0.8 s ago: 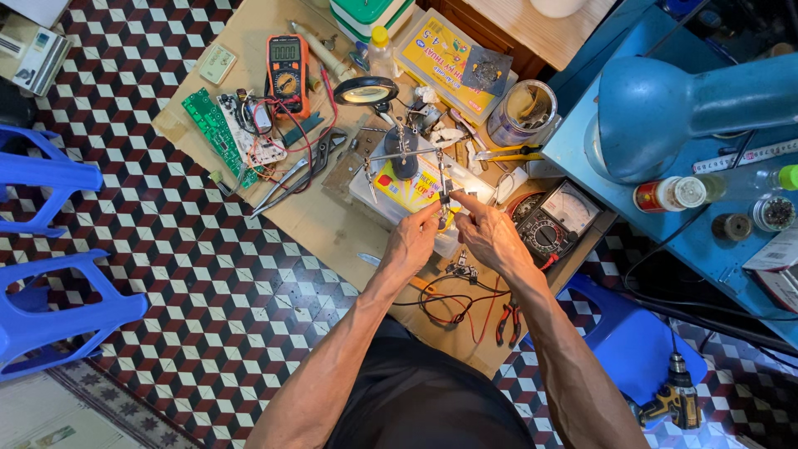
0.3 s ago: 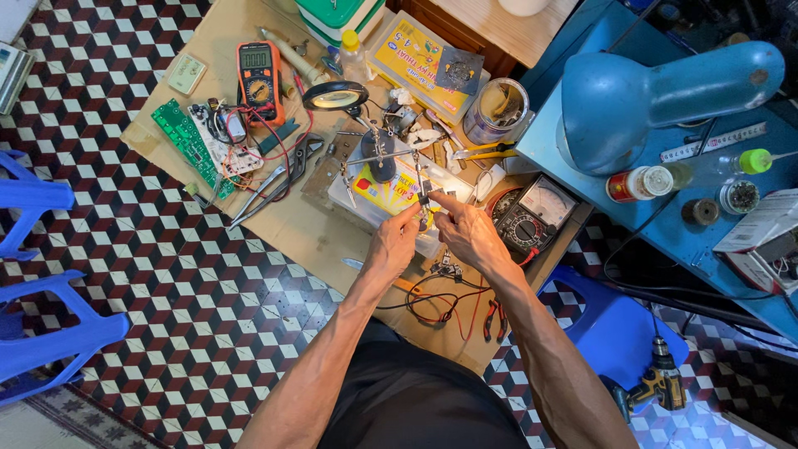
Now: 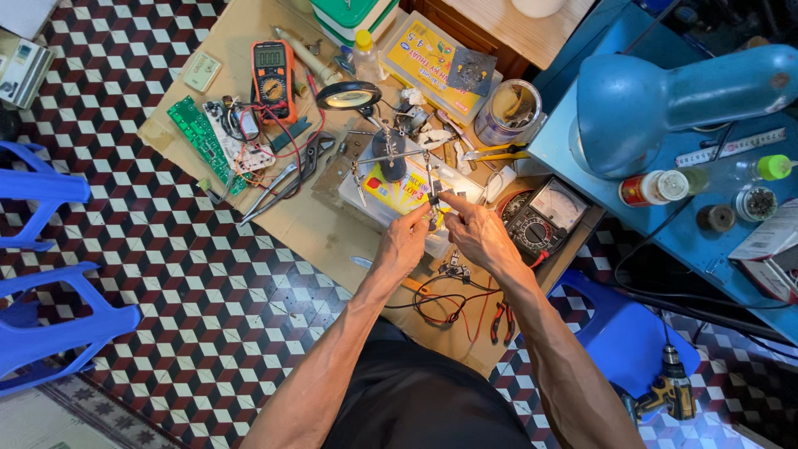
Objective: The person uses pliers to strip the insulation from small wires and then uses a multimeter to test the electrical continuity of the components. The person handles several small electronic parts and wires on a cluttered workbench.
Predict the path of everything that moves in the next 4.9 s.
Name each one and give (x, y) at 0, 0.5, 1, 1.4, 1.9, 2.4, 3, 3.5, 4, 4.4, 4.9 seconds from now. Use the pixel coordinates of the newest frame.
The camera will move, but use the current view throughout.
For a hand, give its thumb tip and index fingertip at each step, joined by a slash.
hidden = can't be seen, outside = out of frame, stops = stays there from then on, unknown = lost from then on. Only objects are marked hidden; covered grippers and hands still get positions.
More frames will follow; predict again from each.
red multimeter probe with lead: (474, 318) (474, 318) (474, 318) (474, 318) (474, 318) (474, 318) (474, 318) (474, 318) (474, 318) (462, 297) (425, 317)
left hand: (423, 218)/(428, 201) (423, 219)/(427, 205) (426, 218)/(426, 205) (423, 216)/(424, 203) (423, 216)/(429, 203) (422, 217)/(428, 203) (423, 218)/(427, 203) (422, 218)/(428, 204) (424, 239)/(419, 229) (467, 269)/(461, 260) (519, 239)/(521, 233)
right hand: (450, 216)/(442, 194) (453, 216)/(443, 195) (455, 215)/(443, 195) (454, 216)/(442, 195) (452, 216)/(442, 194) (451, 216)/(441, 194) (451, 218)/(441, 196) (451, 217)/(439, 196) (462, 221)/(466, 214) (480, 245)/(461, 248) (543, 278)/(532, 272)

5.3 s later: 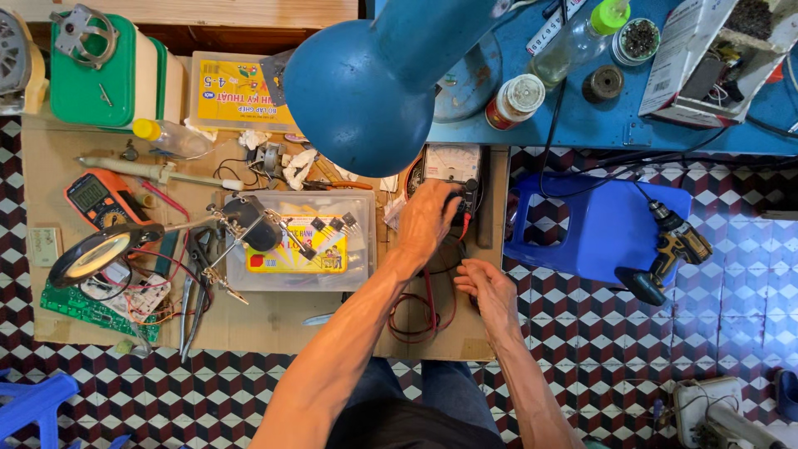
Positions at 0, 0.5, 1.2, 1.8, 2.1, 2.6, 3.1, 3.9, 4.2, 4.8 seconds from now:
red multimeter probe with lead: (429, 297) (429, 297) (429, 297) (429, 297) (429, 297) (429, 297) (429, 297) (429, 297) (451, 298) (407, 285)
black multimeter probe with lead: (345, 315) (345, 315) (345, 315) (345, 315) (345, 315) (345, 315) (345, 315) (345, 315) (345, 315) (379, 320)
black analog multimeter's selector dial: (454, 200) (456, 192) (454, 193) (443, 215) stops
left hand: (457, 198)/(455, 185) (474, 186)/(471, 175) (474, 187)/(470, 178) (445, 285)/(443, 275) (291, 319)/(302, 309) (285, 252)/(302, 256) (254, 264)/(282, 254) (358, 331)/(358, 323) (318, 320)/(310, 314) (373, 352)/(373, 330)
right hand: (473, 263)/(463, 261) (474, 296)/(464, 296) (474, 291)/(464, 292) (465, 303)/(454, 319) (363, 282)/(359, 281) (308, 267)/(306, 270) (344, 260)/(346, 259) (423, 310)/(431, 309) (431, 320)/(436, 311) (400, 360)/(392, 330)

